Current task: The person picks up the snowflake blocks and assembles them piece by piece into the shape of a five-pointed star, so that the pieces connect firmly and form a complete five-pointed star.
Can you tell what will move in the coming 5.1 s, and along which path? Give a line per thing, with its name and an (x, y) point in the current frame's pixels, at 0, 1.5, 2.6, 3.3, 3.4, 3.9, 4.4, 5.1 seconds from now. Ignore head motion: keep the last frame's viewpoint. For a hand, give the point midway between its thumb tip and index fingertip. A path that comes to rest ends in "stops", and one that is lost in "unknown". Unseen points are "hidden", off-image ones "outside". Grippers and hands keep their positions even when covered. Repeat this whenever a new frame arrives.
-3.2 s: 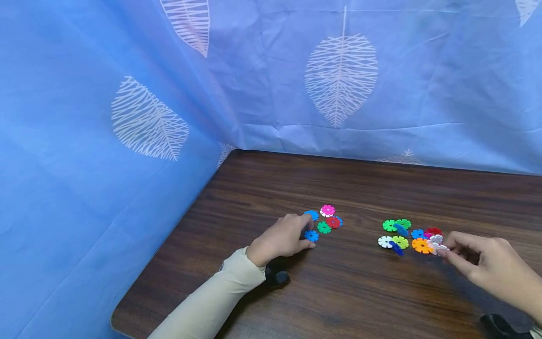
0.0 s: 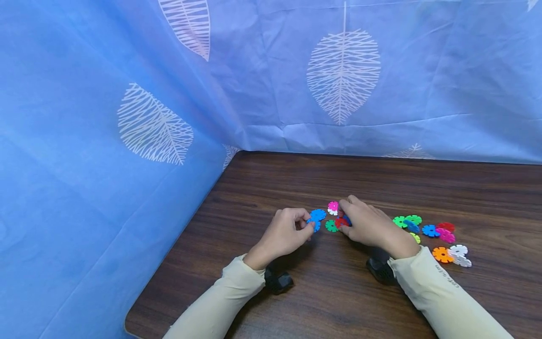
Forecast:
blue snowflake block: (314, 224) (313, 216) stops
red snowflake block: (340, 223) (324, 211) (322, 212) (318, 207) (321, 209) (317, 209) (315, 206) (314, 206)
dark green snowflake block: (331, 225) (331, 225) (331, 225) (331, 227) (332, 228) (332, 228) (322, 209) (319, 212)
left hand: (320, 227) (320, 219) (322, 222) (318, 216) (320, 218) (318, 216) (315, 213) (314, 212)
right hand: (345, 224) (331, 215) (328, 215) (337, 228) (338, 230) (335, 226) (331, 211) (327, 214)

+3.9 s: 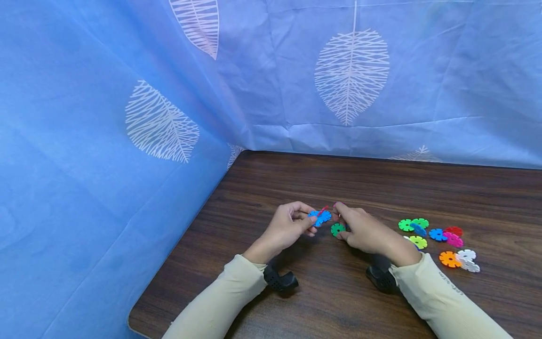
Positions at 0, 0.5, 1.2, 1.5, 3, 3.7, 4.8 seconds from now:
blue snowflake block: (315, 218) (317, 218) (316, 218) (315, 218) (308, 217) (308, 217) (306, 210)
dark green snowflake block: (338, 230) (329, 210) (325, 213) (324, 214) (319, 216) (318, 220) (317, 220)
blue snowflake block: (346, 222) (346, 222) (346, 222) (346, 222) (346, 222) (346, 226) (334, 208)
left hand: (323, 217) (321, 214) (320, 213) (320, 213) (315, 209) (318, 209) (326, 210)
right hand: (341, 228) (337, 213) (334, 215) (335, 215) (342, 207) (352, 226) (342, 209)

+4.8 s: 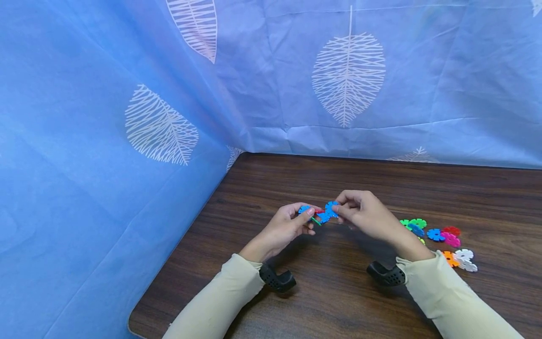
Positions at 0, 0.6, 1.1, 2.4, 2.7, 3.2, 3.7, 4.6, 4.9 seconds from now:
blue snowflake block: (305, 211) (304, 209) (305, 212) (301, 212) (301, 213) (300, 217) (303, 221) stops
red snowflake block: (318, 211) (317, 211) (316, 215) (313, 215) (313, 215) (311, 216) (313, 223) stops
blue snowflake block: (332, 209) (332, 210) (327, 213) (324, 215) (324, 217) (321, 214) (324, 220) stops
green and blue snowflake cluster: (414, 226) (414, 226) (414, 226) (414, 226) (414, 226) (412, 226) (390, 219) (341, 203) (335, 203)
left hand: (325, 211) (324, 209) (325, 212) (325, 217) (325, 218) (327, 216) (332, 225) stops
right hand: (340, 210) (337, 212) (335, 214) (370, 205) (408, 212) (420, 220) unknown

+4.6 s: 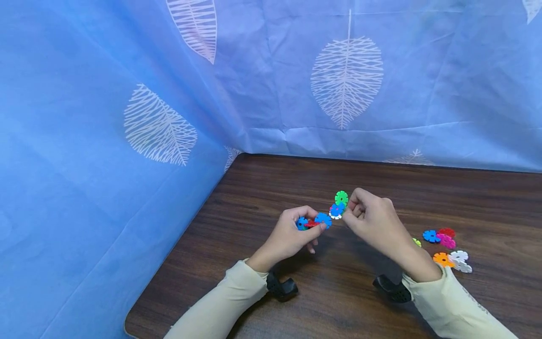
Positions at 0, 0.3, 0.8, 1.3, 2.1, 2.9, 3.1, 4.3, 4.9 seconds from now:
blue snowflake block: (302, 223) (302, 223) (301, 223) (302, 224) (305, 227) (310, 241) (317, 250) (306, 249) (306, 250)
red snowflake block: (313, 223) (312, 223) (312, 223) (312, 224) (314, 228) (319, 232) (323, 240) (312, 239) (311, 239)
green and blue snowflake cluster: (340, 204) (334, 204) (332, 205) (334, 205) (333, 209) (330, 206) (324, 210) (314, 210) (315, 211)
left hand: (332, 226) (331, 226) (331, 225) (332, 229) (333, 232) (331, 218) (331, 217) (327, 212) (327, 214)
right hand: (356, 212) (350, 213) (346, 215) (343, 215) (342, 219) (345, 214) (340, 218) (345, 211) (345, 211)

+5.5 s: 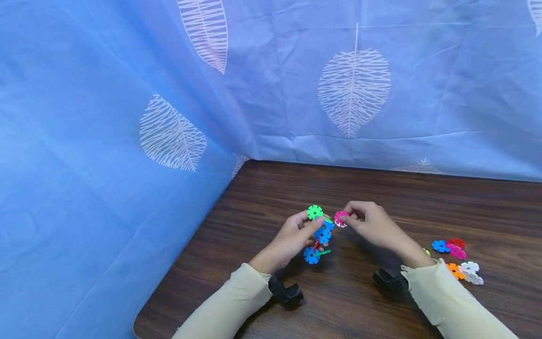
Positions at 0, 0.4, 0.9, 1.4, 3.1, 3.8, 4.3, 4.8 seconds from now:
blue snowflake block: (312, 255) (313, 256) (314, 257) (320, 262) (333, 271) stops
red snowflake block: (317, 245) (318, 246) (319, 247) (324, 251) (330, 259) stops
dark green snowflake block: (325, 252) (326, 254) (328, 254) (333, 257) (339, 259) stops
blue snowflake block: (323, 235) (323, 235) (324, 237) (326, 240) (326, 246) stops
green and blue snowflake cluster: (319, 217) (321, 217) (321, 218) (320, 220) (311, 231) stops
pink snowflake block: (341, 218) (343, 227) (340, 226) (337, 227) (328, 226) stops
white, lime and navy snowflake cluster: (427, 252) (427, 252) (427, 252) (427, 252) (427, 252) (400, 245) (348, 208) (336, 207)
left hand: (333, 219) (333, 220) (334, 221) (333, 223) (337, 232) stops
right hand: (347, 220) (349, 232) (346, 230) (344, 229) unknown

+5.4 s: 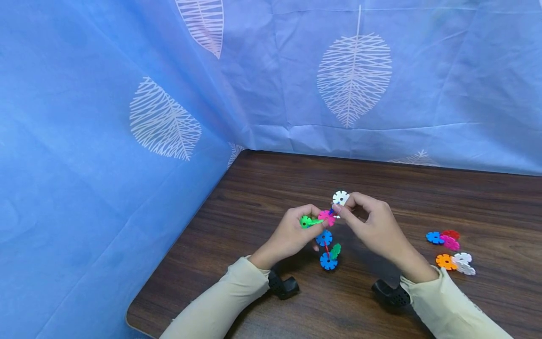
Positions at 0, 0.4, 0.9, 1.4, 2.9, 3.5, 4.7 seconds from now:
blue snowflake block: (329, 261) (330, 261) (330, 266) (336, 274) (340, 264) (340, 264) (345, 262)
red snowflake block: (327, 250) (328, 250) (328, 254) (330, 262) (333, 255) stops
blue snowflake block: (324, 238) (325, 239) (325, 241) (323, 251) (324, 244) stops
green and blue snowflake cluster: (310, 222) (311, 224) (307, 223) (307, 246) (305, 241) stops
pink snowflake block: (326, 218) (327, 219) (329, 223) (321, 233) (319, 227) stops
white, lime and navy snowflake cluster: (339, 202) (339, 204) (339, 205) (325, 211) (317, 205) stops
left hand: (335, 225) (335, 226) (337, 220) (334, 217) (330, 208) stops

